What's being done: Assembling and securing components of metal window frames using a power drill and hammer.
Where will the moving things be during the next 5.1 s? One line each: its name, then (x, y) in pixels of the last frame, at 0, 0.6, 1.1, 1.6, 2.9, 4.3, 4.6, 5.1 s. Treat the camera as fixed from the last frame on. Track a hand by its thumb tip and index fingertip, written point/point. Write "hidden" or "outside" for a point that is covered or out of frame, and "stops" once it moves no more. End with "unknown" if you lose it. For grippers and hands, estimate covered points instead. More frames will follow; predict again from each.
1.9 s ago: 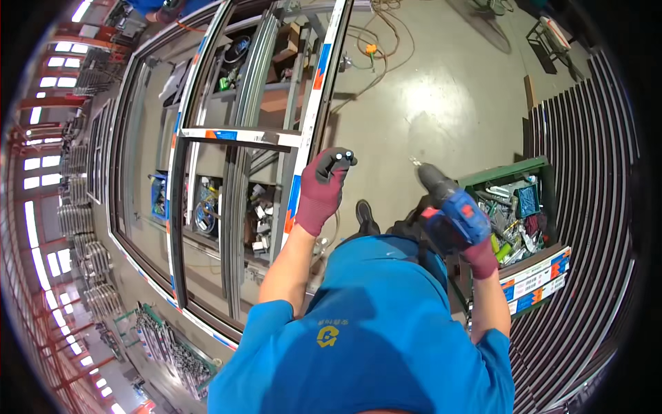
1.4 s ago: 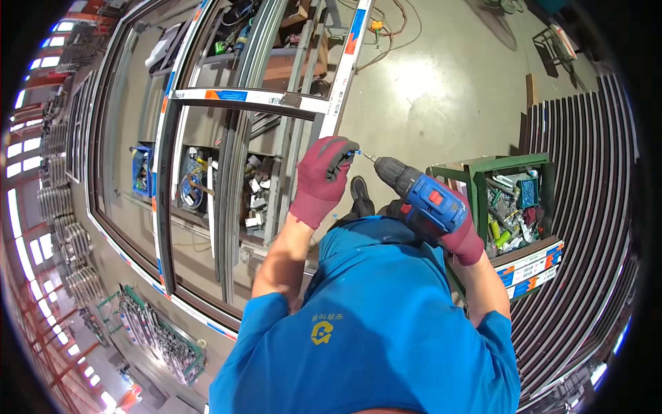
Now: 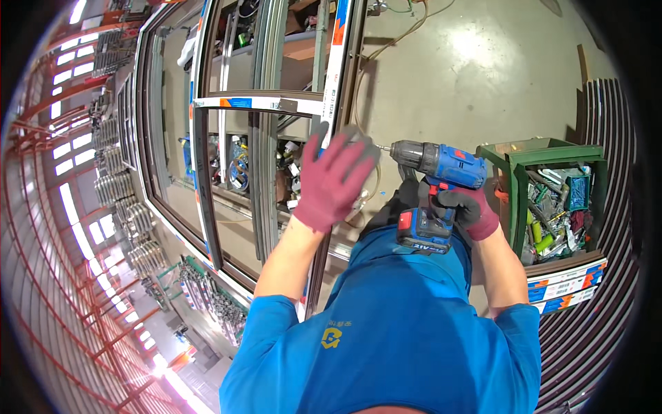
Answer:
blue cordless drill: (443, 170) (415, 143) (406, 141) (403, 145) (389, 141) (412, 158) (412, 162) (403, 163)
blue screw: (354, 144) (347, 118) (341, 117) (338, 120) (334, 120) hidden hidden hidden
left hand: (355, 171)/(373, 152) (325, 88)/(315, 88) (318, 91)/(312, 91) (317, 95)/(316, 93) (328, 99)/(315, 100) (289, 84)/(297, 75) (324, 146)/(315, 120) (328, 155)/(326, 135)
right hand: (444, 199)/(430, 177) (415, 164)/(407, 154) (407, 164)/(396, 153) (404, 163)/(397, 146) (393, 157)/(380, 137) (412, 172)/(406, 160) (414, 188)/(411, 149) (407, 187)/(403, 146)

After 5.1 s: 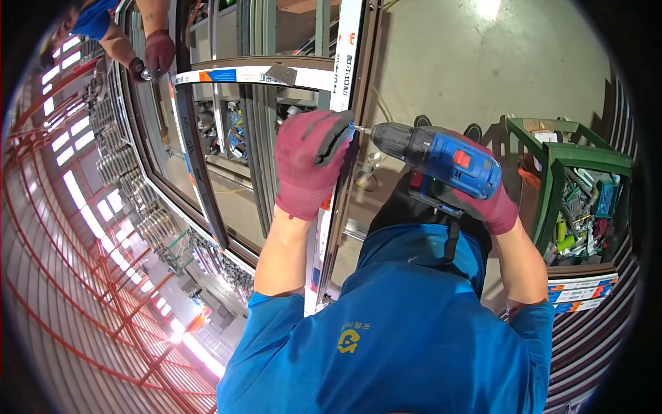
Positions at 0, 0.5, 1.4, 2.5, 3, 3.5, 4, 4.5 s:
blue cordless drill: (443, 159) (462, 160) (452, 112) (437, 111) (430, 111) (457, 130) (508, 176) (447, 130)
blue screw: (355, 127) (359, 109) (364, 81) (362, 88) (358, 87) hidden hidden hidden
left hand: (344, 144)/(341, 119) (365, 135)/(375, 114) (398, 108)/(385, 81) (350, 52)/(340, 45) (352, 53)/(344, 43) (331, 52)/(329, 16) (315, 85)/(308, 52) (318, 72)/(278, 52)
right hand: (446, 193)/(443, 136) (461, 188)/(459, 148) (451, 130)/(444, 116) (443, 127)/(430, 102) (435, 121)/(421, 94) (449, 150)/(445, 121) (493, 203)/(498, 173) (430, 166)/(430, 133)

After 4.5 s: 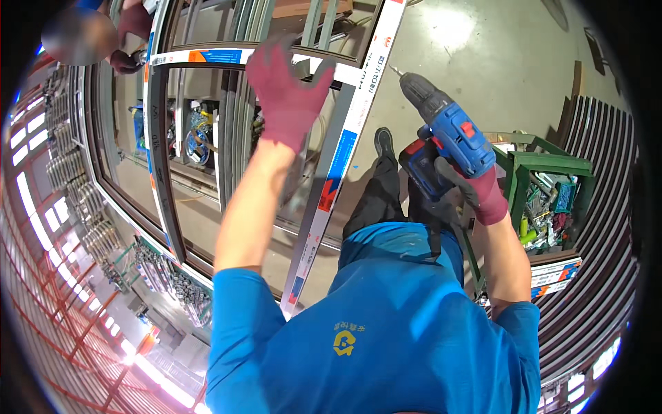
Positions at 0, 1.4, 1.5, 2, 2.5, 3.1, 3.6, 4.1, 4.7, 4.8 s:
blue cordless drill: (451, 135) (426, 129) (427, 129) (427, 123) (433, 126) (430, 131) (430, 133) (442, 127) stops
left hand: (331, 68)/(296, 40) (327, 78)/(336, 86) (328, 79)/(335, 85) (324, 79)/(333, 87) (324, 79)/(332, 86) (325, 79)/(332, 85) (313, 86)/(308, 87) (372, 84)/(383, 89) (410, 97)/(402, 91) (379, 92)/(394, 100)
right hand: (435, 166)/(434, 137) (415, 156)/(411, 136) (418, 154)/(414, 137) (423, 148)/(416, 129) (428, 150)/(419, 127) (420, 151)/(419, 134) (424, 158)/(415, 133) (437, 151)/(431, 136) (446, 152)/(432, 129) (442, 153)/(431, 126)

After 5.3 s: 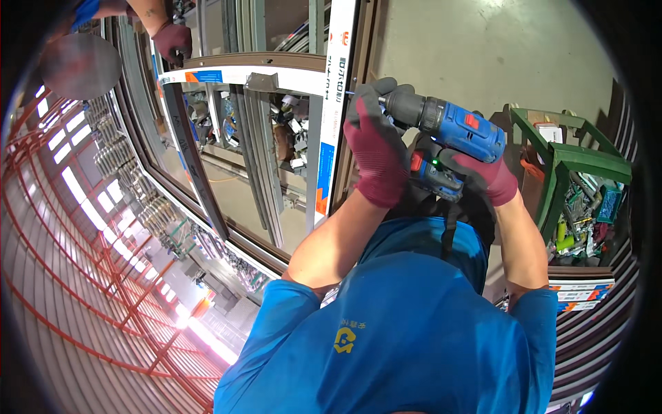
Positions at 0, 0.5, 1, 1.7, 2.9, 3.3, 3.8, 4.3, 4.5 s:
blue cordless drill: (455, 128) (456, 127) (448, 131) (440, 132) (421, 129) (446, 139) (502, 173) (580, 199) (575, 190)
small gray metal plate: (263, 82) (263, 82) (263, 82) hidden hidden (269, 76) (252, 104) stops
left hand: (363, 84)/(389, 81) (366, 86)/(393, 80) (268, 104)/(289, 105) (266, 54)/(280, 57) (263, 54)/(283, 55) (294, 56)/(312, 54) (327, 81)/(336, 74) (295, 76)/(301, 71) (306, 117)/(307, 105)
right hand: (447, 160)/(444, 129) (454, 159)/(447, 134) (449, 160)/(449, 134) (446, 153)/(432, 120) (428, 146)/(416, 113) (438, 169)/(436, 136) (483, 193)/(486, 167) (567, 209)/(588, 200) (563, 192)/(581, 184)

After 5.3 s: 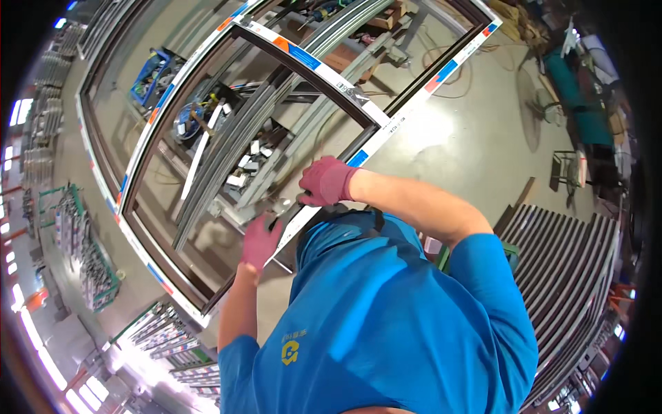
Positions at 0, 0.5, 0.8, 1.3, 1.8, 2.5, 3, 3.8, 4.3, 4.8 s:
brown metal window frame with white tape: (264, 47) (264, 47) (264, 47) (264, 47) (264, 47) (264, 47) (264, 47) (173, 90) (158, 75) (118, 78)
long gray metal strip: (295, 205) (258, 162) (255, 197) (298, 116) (301, 113) hidden hidden hidden hidden hidden
left hand: (278, 224)/(267, 214) (224, 250)/(214, 235) (219, 255)/(208, 244) (294, 137)/(285, 129) (279, 118)/(275, 113) (269, 263)/(252, 258) (256, 352)/(253, 349) (176, 352)/(177, 351) (168, 314)/(170, 314) (72, 236)/(73, 238)
right hand: (304, 200)/(310, 187) (273, 148)/(256, 129) (334, 100)/(324, 71) (350, 114)/(344, 84) (340, 114)/(332, 84) (340, 100)/(336, 73) (258, 203)/(254, 185) (119, 200)/(117, 184) (128, 170)/(135, 159) (105, 168)/(110, 157)

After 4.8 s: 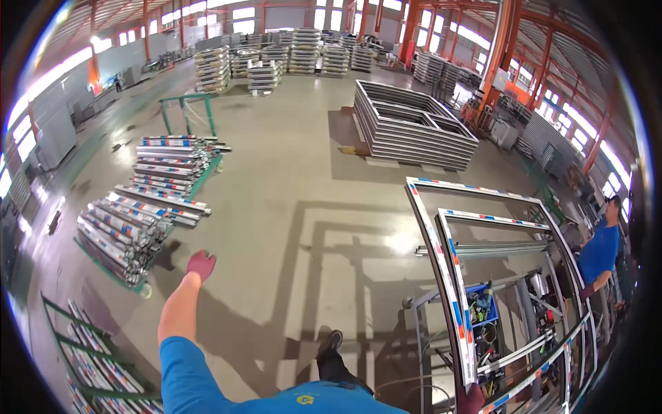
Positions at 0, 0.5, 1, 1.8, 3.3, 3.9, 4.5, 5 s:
brown metal window frame with white tape: (522, 326) (510, 236) (471, 156) (433, 117) (392, 97) (387, 97) (394, 97) (394, 97)
left hand: (207, 263)/(199, 260) (285, 256)/(280, 259) (281, 178)/(276, 182) (289, 160)/(287, 161) (370, 98)/(367, 101) (361, 102)/(357, 105) (357, 100)/(356, 103) (355, 103)/(353, 105)
right hand: (463, 384)/(469, 378) (458, 261)/(465, 262) (432, 168)/(437, 168) (402, 118)/(405, 118) (370, 103)/(373, 102) (362, 104)/(366, 105) stops

